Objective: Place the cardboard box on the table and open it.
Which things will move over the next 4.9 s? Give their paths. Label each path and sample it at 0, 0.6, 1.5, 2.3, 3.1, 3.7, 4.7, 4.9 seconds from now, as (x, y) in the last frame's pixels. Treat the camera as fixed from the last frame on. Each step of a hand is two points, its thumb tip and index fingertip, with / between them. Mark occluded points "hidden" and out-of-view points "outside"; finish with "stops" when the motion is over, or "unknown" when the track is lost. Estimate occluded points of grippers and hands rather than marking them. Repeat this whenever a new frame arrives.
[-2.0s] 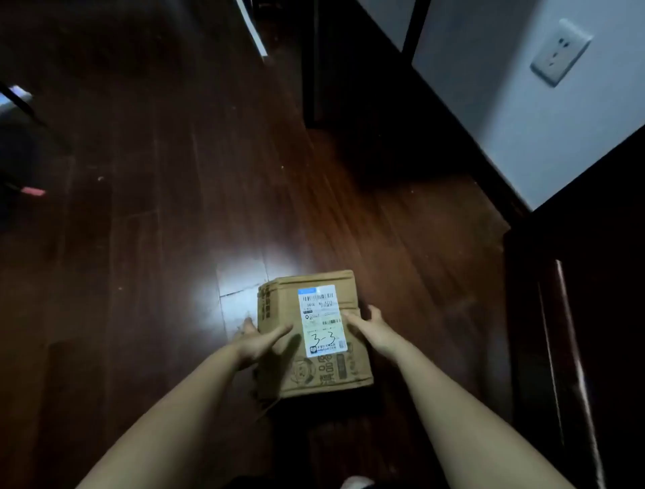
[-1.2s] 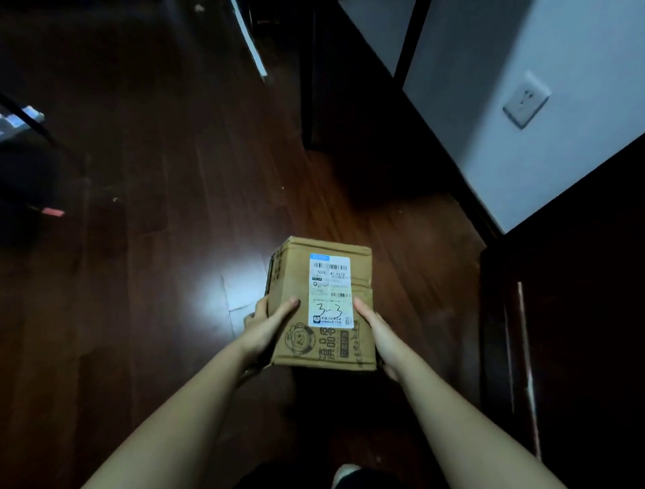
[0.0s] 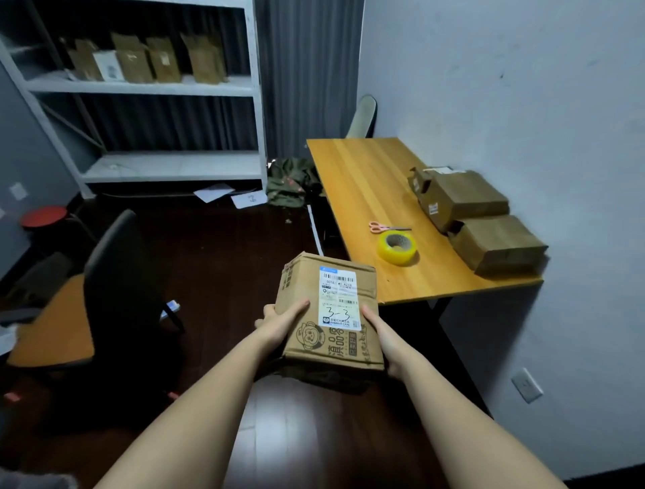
brown cardboard box labeled 3-3: (329, 321) (281, 202) (310, 138) (351, 139) (356, 141) (358, 138) (361, 128) (362, 129)
left hand: (307, 296)/(283, 306) (266, 180)/(253, 204) (303, 115)/(296, 133) (349, 117)/(347, 133) (352, 122)/(353, 132) (352, 121)/(360, 119) (356, 112)/(366, 107) (352, 117)/(360, 114)
right hand: (361, 308)/(344, 325) (304, 193)/(293, 206) (325, 134)/(316, 142) (360, 138)/(353, 145) (361, 139)/(357, 145) (364, 140)/(371, 143) (365, 125)/(373, 122) (362, 130)/(369, 121)

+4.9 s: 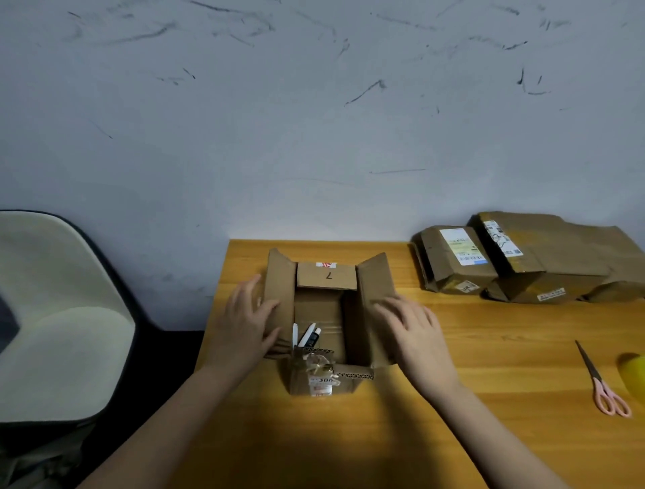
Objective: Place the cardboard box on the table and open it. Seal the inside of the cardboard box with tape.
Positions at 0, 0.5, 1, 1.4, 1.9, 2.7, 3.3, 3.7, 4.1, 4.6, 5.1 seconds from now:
brown cardboard box labeled 3-3: (329, 325) (333, 319) (328, 316) (322, 317) (324, 316) (324, 315) (296, 312) stops
pink-handled scissors: (600, 383) (600, 383) (600, 383) (600, 383) (600, 383) (600, 383) (600, 383) (607, 384) (614, 385) (592, 374) (590, 372)
yellow packing tape roll: (635, 377) (635, 377) (635, 377) (635, 377) (635, 377) (635, 377) (635, 377) (635, 377) outside (630, 385) (622, 379)
left hand: (275, 335)/(278, 305) (325, 351)/(321, 340) (323, 331)/(319, 326) (319, 330)/(312, 333) (318, 325)/(318, 323) (304, 319)/(317, 318) (439, 279)/(445, 287) (589, 340)/(582, 339) outside/(624, 368) (644, 389)/(587, 362) (607, 371)/(619, 393)
right hand: (397, 335)/(377, 306) (349, 356)/(343, 337) (344, 342)/(348, 337) (321, 340)/(328, 327) (316, 331)/(325, 326) (320, 333)/(328, 333) (448, 289)/(444, 303) (602, 352)/(595, 359) outside (644, 395)/outside outside

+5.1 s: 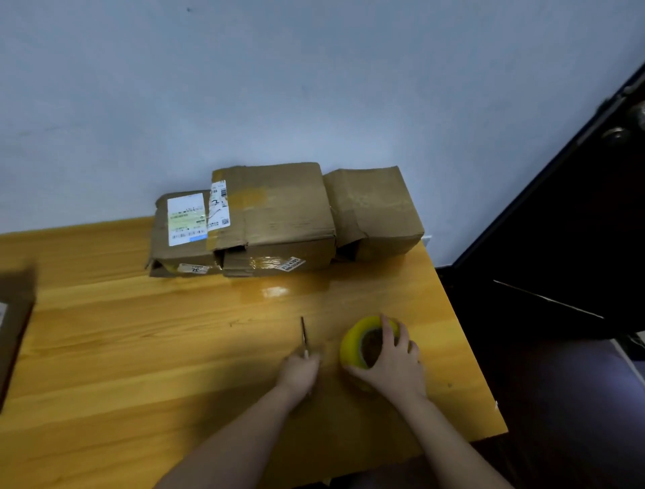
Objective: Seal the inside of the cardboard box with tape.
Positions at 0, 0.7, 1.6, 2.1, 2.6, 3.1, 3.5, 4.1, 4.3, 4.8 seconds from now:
pink-handled scissors: (306, 352) (25, 416) outside outside outside stops
yellow packing tape roll: (371, 345) (157, 365) (62, 411) (63, 404) outside outside outside outside outside outside
left hand: (315, 352)/(317, 377) (41, 405)/(38, 432) outside outside outside outside outside outside outside outside
right hand: (343, 364)/(383, 312) (80, 410)/(149, 334) outside/(32, 381) outside/(68, 366) outside outside outside outside outside outside

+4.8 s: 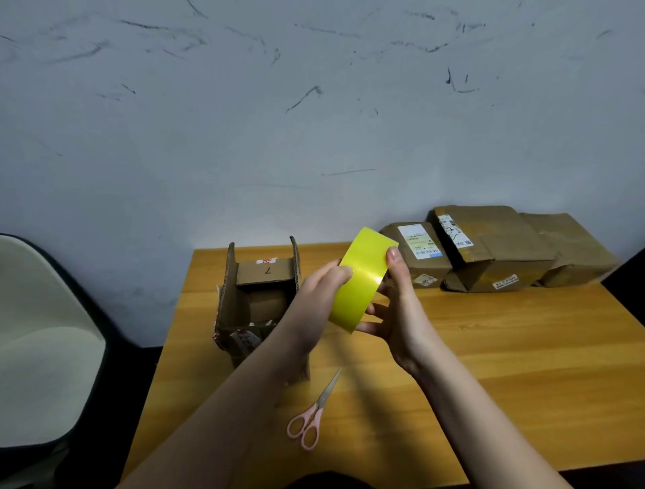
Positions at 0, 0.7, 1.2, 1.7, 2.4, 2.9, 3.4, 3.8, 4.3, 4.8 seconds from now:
yellow packing tape roll: (362, 279) (360, 280) (357, 282) (354, 281) (355, 278) (351, 279) (356, 277) (355, 278) (345, 288) (333, 266)
left hand: (349, 272)/(360, 281) (346, 255)/(352, 255) (350, 263)/(350, 252) (334, 271)/(352, 257) (358, 268)/(368, 274) (329, 260)/(329, 240) (329, 241)/(340, 265) (327, 241)/(338, 257) (328, 224)/(337, 235) (316, 241)/(372, 254)
right hand: (388, 250)/(366, 257) (385, 248)/(361, 257) (382, 243)/(348, 261) (382, 244)/(343, 259) (378, 237)/(351, 256) (357, 276)/(362, 224) (374, 280)/(363, 232) (362, 289)/(368, 236) (352, 305)/(361, 263) (334, 295)/(362, 271)

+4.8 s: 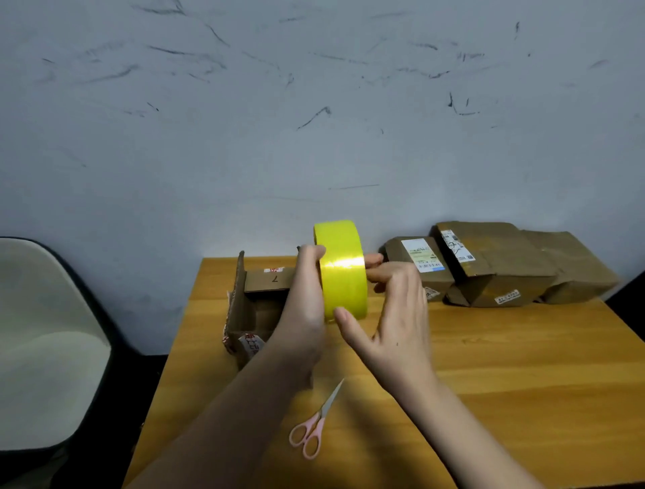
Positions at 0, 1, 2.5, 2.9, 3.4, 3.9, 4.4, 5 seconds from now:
yellow packing tape roll: (341, 271) (360, 282) (344, 280) (340, 276) (352, 278) (358, 272) (353, 270) (335, 251)
left hand: (325, 248)/(377, 261) (343, 261)/(373, 278) (326, 262)/(337, 252) (330, 261)/(345, 250) (325, 258)/(342, 256) (346, 239)/(361, 246) (351, 257)/(358, 260) (338, 238)/(325, 223)
right hand: (341, 297)/(368, 277) (351, 279)/(355, 262) (339, 281)/(348, 259) (344, 275)/(345, 268) (343, 279)/(354, 264) (348, 272)/(364, 254) (350, 284)/(384, 213) (360, 251)/(339, 250)

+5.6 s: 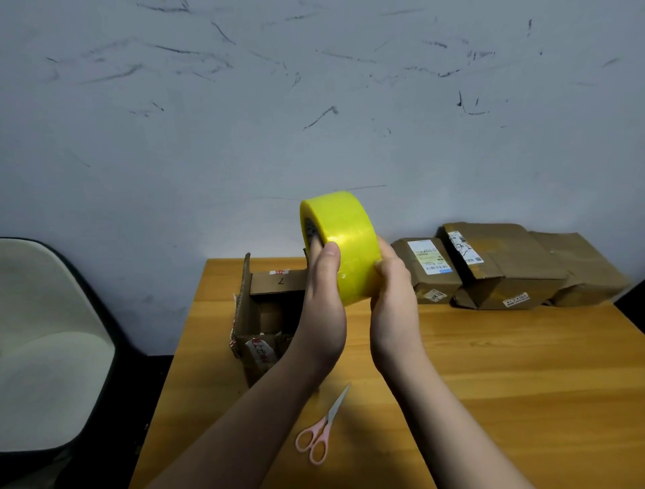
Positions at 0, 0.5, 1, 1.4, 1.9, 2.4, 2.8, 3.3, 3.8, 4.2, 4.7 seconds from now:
yellow packing tape roll: (341, 248) (337, 248) (339, 251) (336, 252) (339, 258) (334, 250) (343, 258) (330, 251) (338, 255) (332, 252) (330, 260)
left hand: (338, 242)/(333, 226) (336, 243)/(330, 229) (336, 245)/(328, 224) (337, 242)/(325, 224) (329, 250)/(367, 251) (339, 233)/(322, 219) (332, 245)/(356, 238) (332, 236)/(319, 225) (327, 240)/(345, 237) (334, 232)/(317, 222) (328, 232)/(321, 234)
right hand: (370, 247)/(344, 239) (373, 247)/(343, 222) (371, 242)/(343, 233) (371, 267)/(341, 233) (370, 268)/(375, 242) (374, 261)/(380, 254) (376, 261)/(379, 242) (368, 265)/(369, 257) (369, 260)/(368, 242) (365, 265)/(366, 257) (361, 264)/(363, 256)

